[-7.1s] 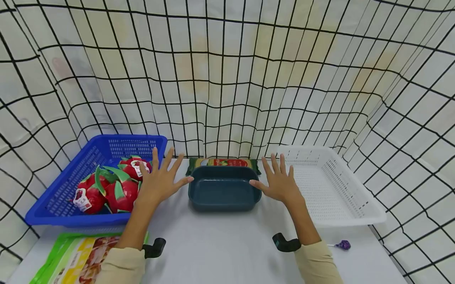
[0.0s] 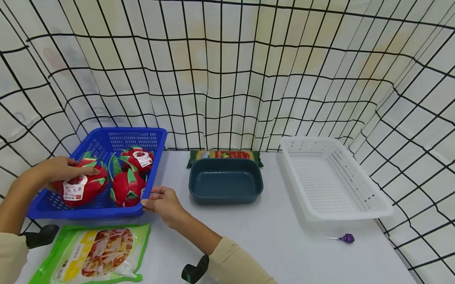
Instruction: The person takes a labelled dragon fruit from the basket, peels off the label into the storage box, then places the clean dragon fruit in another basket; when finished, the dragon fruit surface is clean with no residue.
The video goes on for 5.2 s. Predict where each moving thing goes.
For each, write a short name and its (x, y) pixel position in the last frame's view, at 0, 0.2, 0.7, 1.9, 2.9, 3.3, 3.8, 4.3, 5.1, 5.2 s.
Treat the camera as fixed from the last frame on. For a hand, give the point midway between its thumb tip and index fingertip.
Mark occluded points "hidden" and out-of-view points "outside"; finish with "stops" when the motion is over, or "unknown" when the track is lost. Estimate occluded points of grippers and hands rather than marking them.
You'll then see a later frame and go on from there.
red dragon fruit with green leaves: (83, 184) (82, 181) (82, 175) (150, 205) (182, 243) (194, 242) (213, 235) (217, 234) stops
white and red fruit label sticker: (74, 189) (74, 187) (73, 185) (137, 224) (174, 265) (188, 257) (220, 247) (225, 244) stops
left hand: (74, 167) (73, 166) (72, 160) (149, 188) (175, 227) (182, 224) (192, 221) (200, 218) stops
right hand: (138, 195) (138, 196) (139, 195) (179, 189) (217, 209) (220, 209) (222, 207) (220, 219) (217, 233) (217, 234)

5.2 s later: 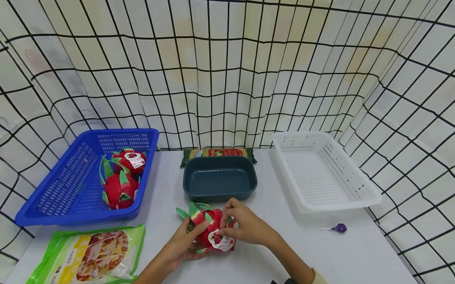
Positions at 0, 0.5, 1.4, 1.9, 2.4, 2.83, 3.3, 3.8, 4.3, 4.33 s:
right hand: (213, 231) (213, 231) (211, 233) (210, 233) (208, 235) (210, 239) (212, 243) (213, 243) (213, 237) (214, 236)

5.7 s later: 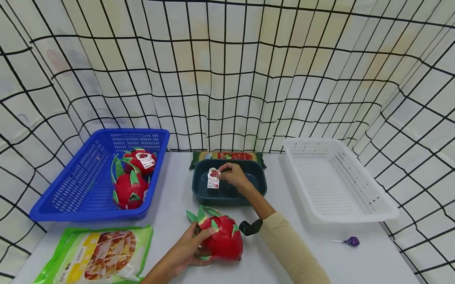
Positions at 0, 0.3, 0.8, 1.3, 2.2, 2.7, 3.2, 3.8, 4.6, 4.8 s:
right hand: (209, 173) (207, 175) (206, 179) (205, 181) (205, 184) (203, 185) (207, 184) (210, 178) (333, 152) (369, 168)

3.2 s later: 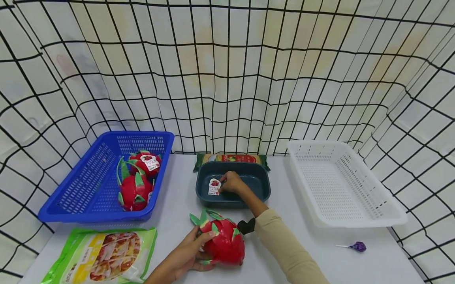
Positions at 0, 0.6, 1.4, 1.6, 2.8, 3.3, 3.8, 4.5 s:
red dragon fruit with green leaves: (223, 241) (222, 241) (223, 240) (223, 242) (310, 190) (336, 177) (336, 195) (340, 205)
left hand: (200, 227) (203, 227) (205, 225) (205, 227) (295, 175) (326, 167) (338, 190) (341, 199)
right hand: (211, 186) (213, 180) (338, 154) (376, 171) (379, 190) stops

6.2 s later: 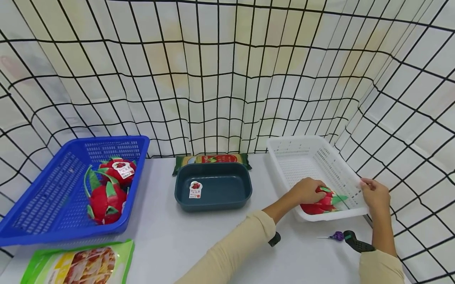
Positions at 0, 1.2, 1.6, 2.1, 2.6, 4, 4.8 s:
left hand: (315, 191) (314, 188) (307, 196) (293, 202) (259, 207) (65, 165) (81, 171)
right hand: (353, 181) (354, 182) (354, 183) (354, 183) (363, 182) (143, 213) (117, 206)

